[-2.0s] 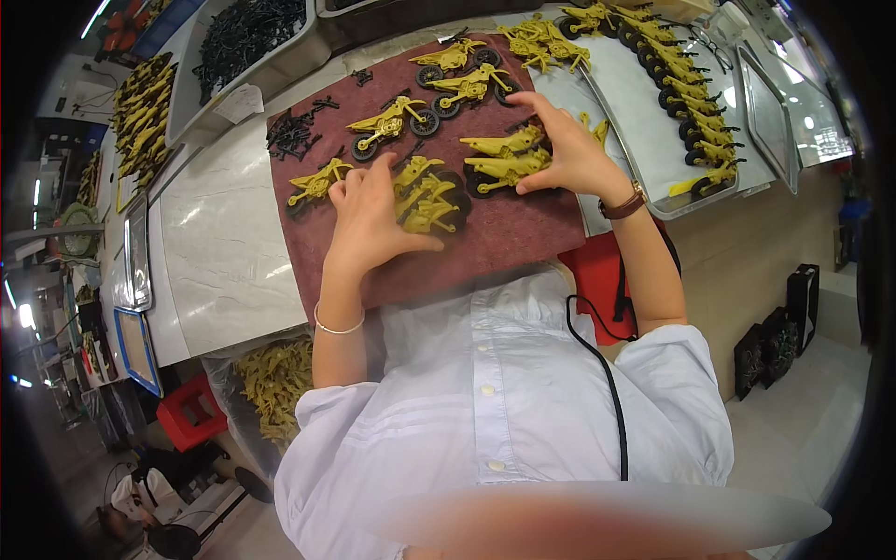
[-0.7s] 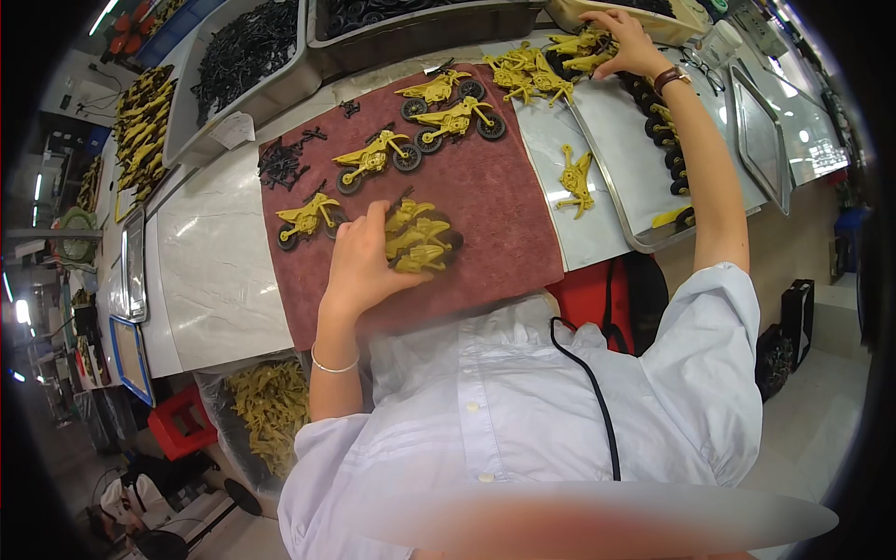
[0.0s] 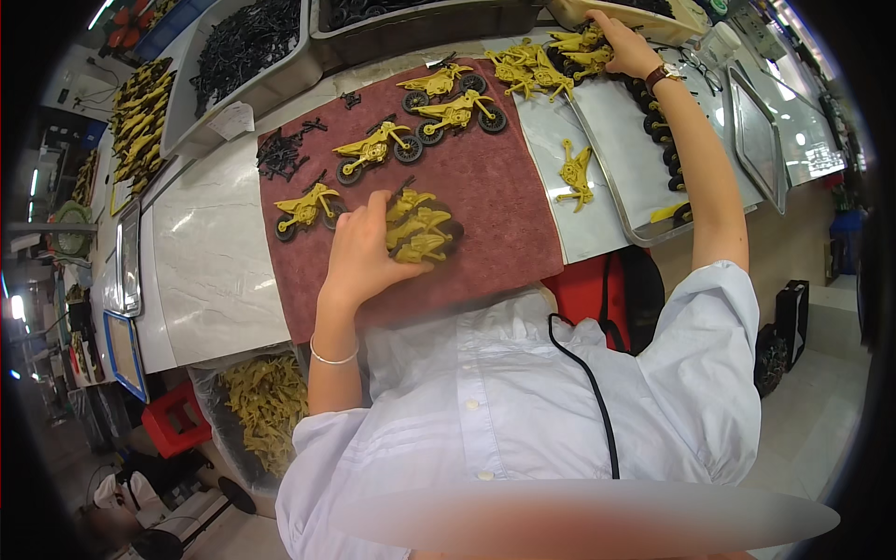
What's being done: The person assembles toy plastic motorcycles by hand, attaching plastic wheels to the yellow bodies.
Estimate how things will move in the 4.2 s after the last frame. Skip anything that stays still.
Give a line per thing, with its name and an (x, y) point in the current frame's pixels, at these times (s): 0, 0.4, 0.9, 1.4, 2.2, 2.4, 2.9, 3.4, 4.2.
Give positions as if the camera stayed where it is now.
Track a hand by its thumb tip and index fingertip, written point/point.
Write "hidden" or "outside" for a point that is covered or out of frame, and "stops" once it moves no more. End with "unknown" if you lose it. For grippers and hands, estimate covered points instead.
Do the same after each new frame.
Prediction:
bunch of yellow toy motorcycles: (419, 228) (419, 227) (419, 227) (425, 220) (607, 81) (617, 85) (631, 93) (609, 84) (609, 84)
left hand: (424, 266)/(396, 200) (423, 265)/(394, 200) (424, 265)/(395, 200) (429, 255)/(400, 193) (617, 118)/(585, 55) (621, 119)/(599, 57) (639, 127)/(628, 34) (553, 84)/(541, 45) (541, 120)/(546, 97)
right hand: (610, 63)/(587, 14) (614, 76)/(587, 26) (616, 72)/(593, 28) (608, 80)/(593, 38) (624, 233)/(634, 210) (625, 234)/(630, 214) (624, 231)/(628, 210) (624, 229)/(628, 211) (581, 124)/(585, 119)

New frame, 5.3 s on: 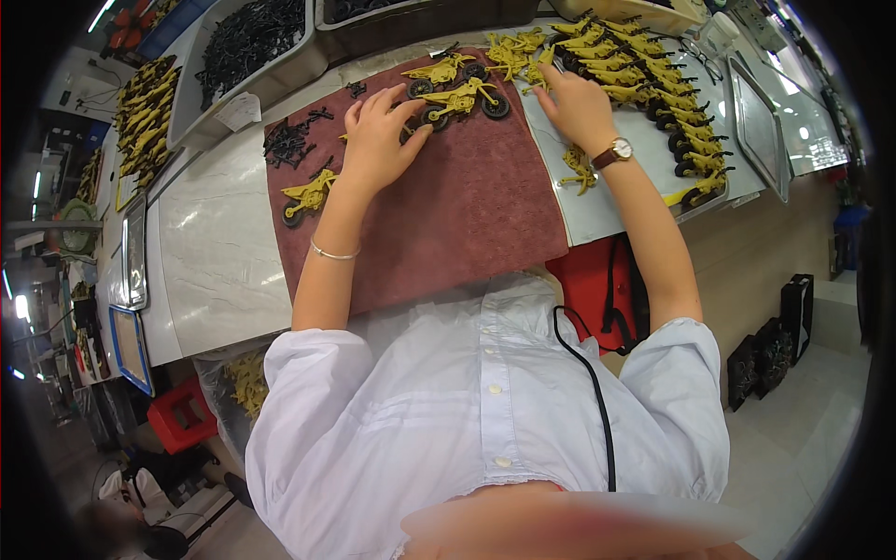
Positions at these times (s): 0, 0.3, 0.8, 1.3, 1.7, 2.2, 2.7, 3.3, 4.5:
yellow toy motorcycle: (311, 193) (311, 193) (311, 193) (311, 193) (311, 193) (324, 190) (348, 177) (393, 157) (663, 136)
yellow toy motorcycle: (382, 133) (382, 133) (382, 133) (382, 133) (382, 133) (382, 133) (382, 133) (389, 128) (663, 121)
yellow toy motorcycle: (461, 99) (461, 99) (461, 99) (461, 99) (461, 99) (461, 99) (460, 99) (471, 104) (690, 153)
pile of yellow plastic parts: (518, 56) (521, 54) (525, 68) (534, 72) (534, 78) (545, 96) stops
left hand: (426, 130)/(421, 104) (414, 145)/(410, 118) (357, 165)/(342, 139) (360, 167)/(342, 144) (362, 170)/(345, 148) (347, 222)/(318, 155) (363, 196)/(348, 159) (398, 185)/(376, 115) (651, 157)/(645, 120)
right hand: (541, 93)/(546, 77) (541, 90)/(550, 79) (552, 102)/(555, 86) (551, 82)/(533, 62) (568, 101)/(550, 85) (511, 45)/(515, 32) (480, 109)/(472, 76) (490, 118)/(485, 84) (697, 152)/(705, 140)

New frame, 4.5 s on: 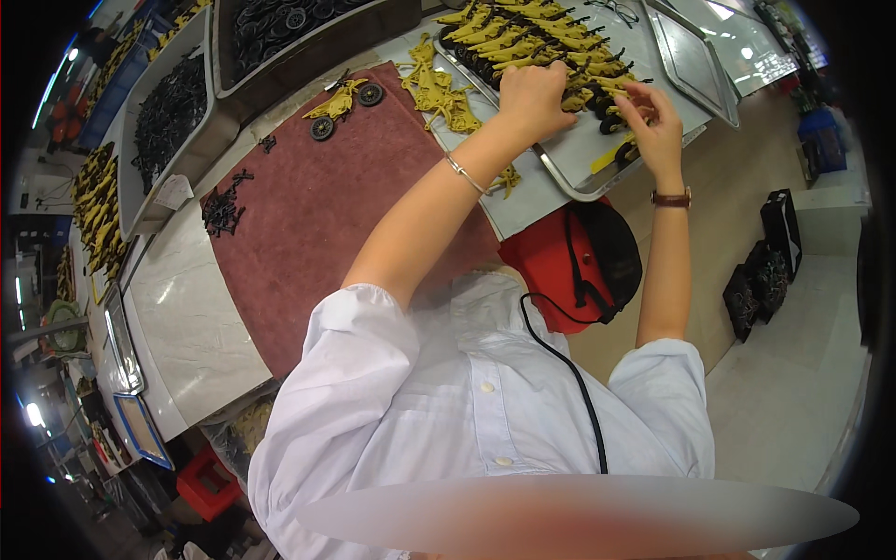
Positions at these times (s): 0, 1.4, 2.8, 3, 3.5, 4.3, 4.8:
yellow toy motorcycle: (577, 98) (555, 91) hidden hidden hidden hidden hidden
yellow toy motorcycle: (574, 83) (543, 77) hidden hidden hidden hidden hidden
yellow toy motorcycle: (610, 106) (563, 105) hidden hidden hidden hidden hidden
yellow toy motorcycle: (340, 104) (344, 98) (365, 210) (368, 211) (373, 205) (382, 213) (389, 209)
left hand: (571, 123)/(555, 87) (334, 103)/(313, 102) (333, 184)/(372, 187) (330, 179)/(375, 183) (366, 200)/(379, 185) (374, 209)/(375, 179) (381, 235)/(383, 222)
right hand: (618, 103)/(624, 88) (438, 113)/(454, 95) (400, 205)/(386, 182) (403, 204)/(388, 180) (410, 203)/(396, 181) (412, 218)/(407, 186) (406, 229)/(409, 190)

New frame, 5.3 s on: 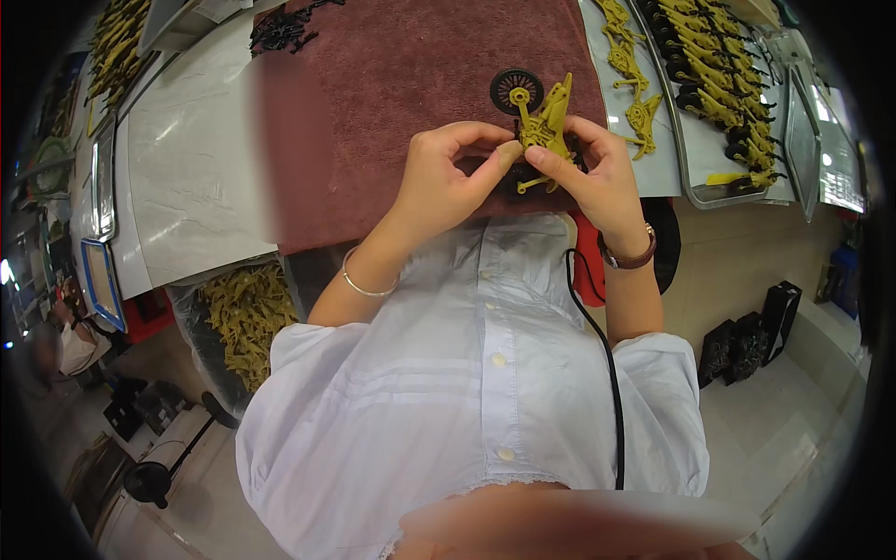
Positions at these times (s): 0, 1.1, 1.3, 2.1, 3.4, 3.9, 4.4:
yellow toy motorcycle: (542, 130) (540, 137) (536, 142) (514, 158) (540, 141) (588, 160) (718, 136)
left hand: (513, 153)/(510, 141) (498, 154)/(494, 114) (507, 153)/(503, 106) (496, 167)/(508, 133) (513, 161)/(515, 135) (568, 176)/(593, 134) (392, 170)/(392, 139)
right hand: (529, 158)/(528, 134) (524, 156)/(529, 135) (520, 167)/(524, 143) (520, 180)/(517, 149) (537, 164)/(555, 115) (606, 183)/(620, 144) (733, 153)/(740, 131)

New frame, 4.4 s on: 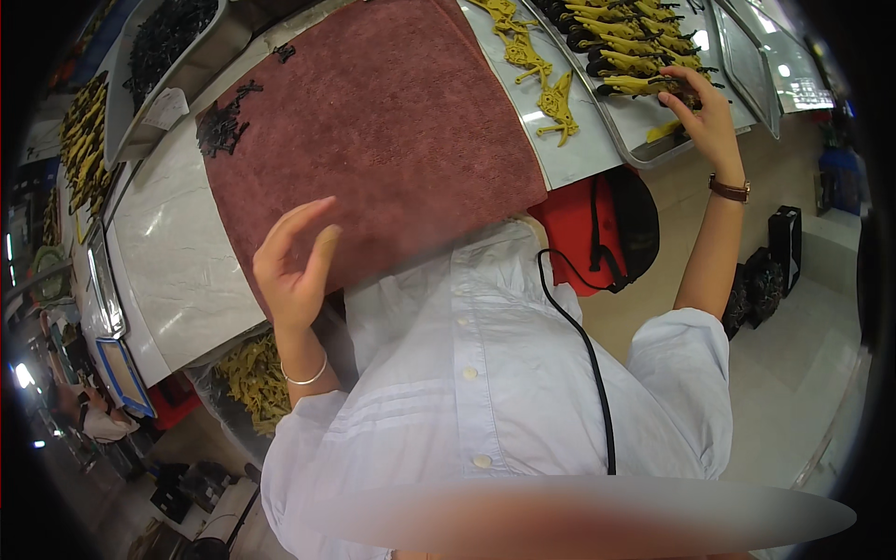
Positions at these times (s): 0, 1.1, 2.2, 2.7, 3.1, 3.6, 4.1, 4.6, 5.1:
handful of yellow motorcycle bodies: hidden hidden hidden (267, 406) (212, 431) (346, 158) (330, 174) (323, 183) (323, 183)
left hand: (331, 233)/(323, 206) (292, 333)/(265, 360) (292, 368)/(279, 373) (278, 395)/(271, 401) (216, 420)/(203, 430) (366, 171)/(365, 118) (387, 222)/(369, 146) (336, 225)/(297, 176) (328, 230)/(290, 181)
right hand: (665, 97)/(665, 73) (644, 42)/(667, 22) (548, 79)/(554, 47) (533, 73)/(539, 45) (520, 76)/(526, 46) (675, 209)/(679, 198) (639, 302)/(634, 300) (623, 306)/(618, 306) (609, 310)/(604, 312)

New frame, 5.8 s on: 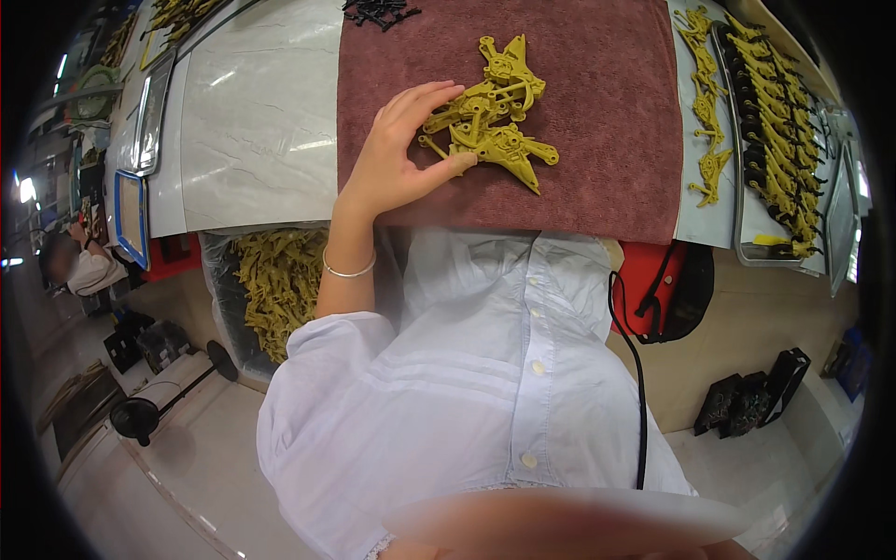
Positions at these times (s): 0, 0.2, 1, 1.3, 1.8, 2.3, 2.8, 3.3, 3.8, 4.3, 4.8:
handful of yellow motorcycle bodies: (493, 118) (492, 122) (498, 118) (498, 118) (498, 118) (498, 118) (520, 119) (540, 105) (564, 104) stops
handful of yellow motorcycle bodies: hidden hidden hidden hidden (313, 289) (246, 249) (414, 112) (434, 116) stops
yellow motorcycle body: hidden hidden hidden hidden hidden hidden (394, 146) (381, 115) (500, 110) (572, 182) (547, 196)
left hand: (463, 159)/(459, 94) (461, 173)/(468, 109) (322, 256)/(300, 259) (345, 245)/(298, 263) (301, 276)/(298, 278) (300, 266)/(238, 235) (402, 177)/(397, 73) (392, 140)/(386, 96) (478, 152)/(464, 86) (534, 167)/(540, 139) (534, 130)/(531, 107)
right hand: (617, 363)/(610, 364) (618, 359)/(612, 361) (722, 253)/(716, 255) (576, 167)/(576, 174) (535, 150)/(531, 128) (538, 153)/(531, 124) (536, 170)/(535, 123) (568, 131)/(582, 87) (511, 176)/(519, 117) (640, 191)/(644, 164) (583, 245)/(574, 215)

